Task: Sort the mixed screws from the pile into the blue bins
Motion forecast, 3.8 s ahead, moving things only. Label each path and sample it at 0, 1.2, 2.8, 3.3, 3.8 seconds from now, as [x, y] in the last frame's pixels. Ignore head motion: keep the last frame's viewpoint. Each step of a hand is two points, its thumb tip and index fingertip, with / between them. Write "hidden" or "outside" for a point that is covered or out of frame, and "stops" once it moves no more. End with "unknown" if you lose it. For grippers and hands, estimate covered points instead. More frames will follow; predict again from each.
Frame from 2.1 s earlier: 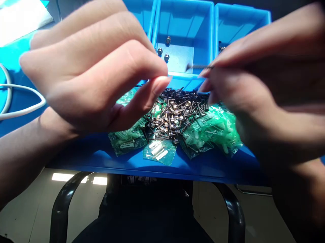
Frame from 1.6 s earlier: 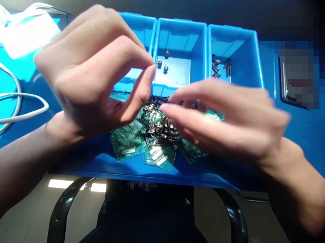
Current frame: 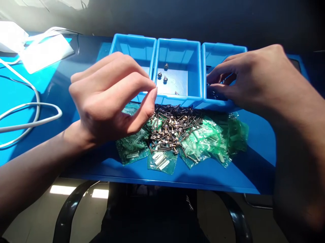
left hand: [150, 97]/[151, 94] [151, 101]/[154, 93] [149, 97]/[150, 88] [153, 103]/[164, 91] [215, 74]/[190, 86]
right hand: [209, 73]/[205, 82] [198, 91]/[228, 109] [207, 93]/[211, 85] [197, 93]/[192, 95] [146, 184]/[108, 196]

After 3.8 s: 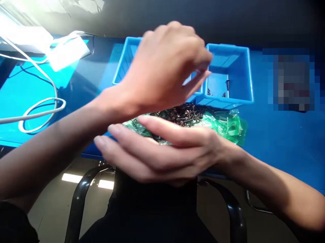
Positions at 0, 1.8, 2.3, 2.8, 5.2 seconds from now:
left hand: [212, 72]/[191, 83] [160, 119]/[171, 99] [158, 121]/[177, 105] [172, 153]/[195, 94] [158, 94]/[164, 85]

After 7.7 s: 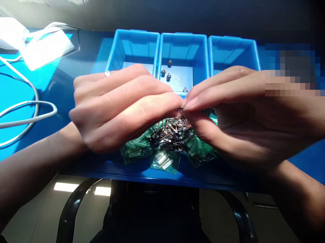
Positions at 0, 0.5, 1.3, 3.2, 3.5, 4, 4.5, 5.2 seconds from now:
long black screw: [182, 108] [179, 109] [181, 110] hidden [223, 72] stops
left hand: [158, 118]/[181, 96] [167, 117]/[179, 100] [166, 115]/[171, 99] [160, 93]/[168, 80] [161, 98]/[164, 86] [160, 99]/[163, 91] [158, 99]/[164, 89] [154, 97]/[170, 83]
right hand: [189, 111]/[187, 117] [185, 109]/[181, 108] [192, 111]/[188, 114] unknown

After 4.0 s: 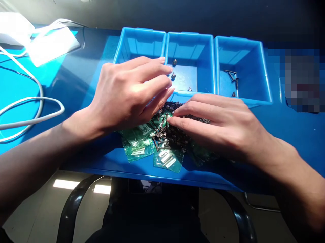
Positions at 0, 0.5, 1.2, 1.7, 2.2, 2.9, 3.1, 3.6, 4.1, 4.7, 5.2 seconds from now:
left hand: [165, 98]/[169, 89] [163, 98]/[170, 88] [160, 95]/[177, 82] [164, 115]/[188, 93] [192, 144]/[195, 90] [174, 115]/[182, 99] [172, 120]/[187, 98] [172, 125]/[186, 95] [169, 115]/[182, 94] [171, 113]/[183, 94] [165, 111]/[182, 84]
right hand: [182, 124]/[175, 123] [179, 125]/[170, 121] [189, 106]/[180, 95] [193, 110]/[180, 99] [195, 109]/[175, 109] [196, 110]/[182, 112] [197, 108]/[182, 108] [197, 114]/[179, 109] [200, 112]/[182, 108] [181, 138]/[172, 93] unknown

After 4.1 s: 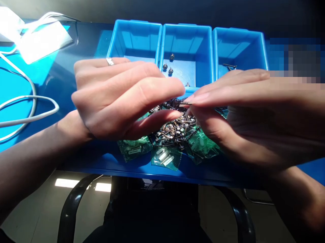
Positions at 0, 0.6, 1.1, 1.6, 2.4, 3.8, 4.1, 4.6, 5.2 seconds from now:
long black screw: [184, 103] [185, 100] hidden hidden [230, 87] stops
left hand: [165, 112]/[178, 88] [167, 110]/[179, 89] [160, 107]/[177, 78] [148, 78]/[159, 70] [146, 82]/[159, 75] [151, 86]/[157, 82] [150, 87]/[157, 80] [144, 88]/[155, 81] [149, 87]/[156, 79]
right hand: [197, 107]/[178, 104] [178, 135]/[167, 88] unknown

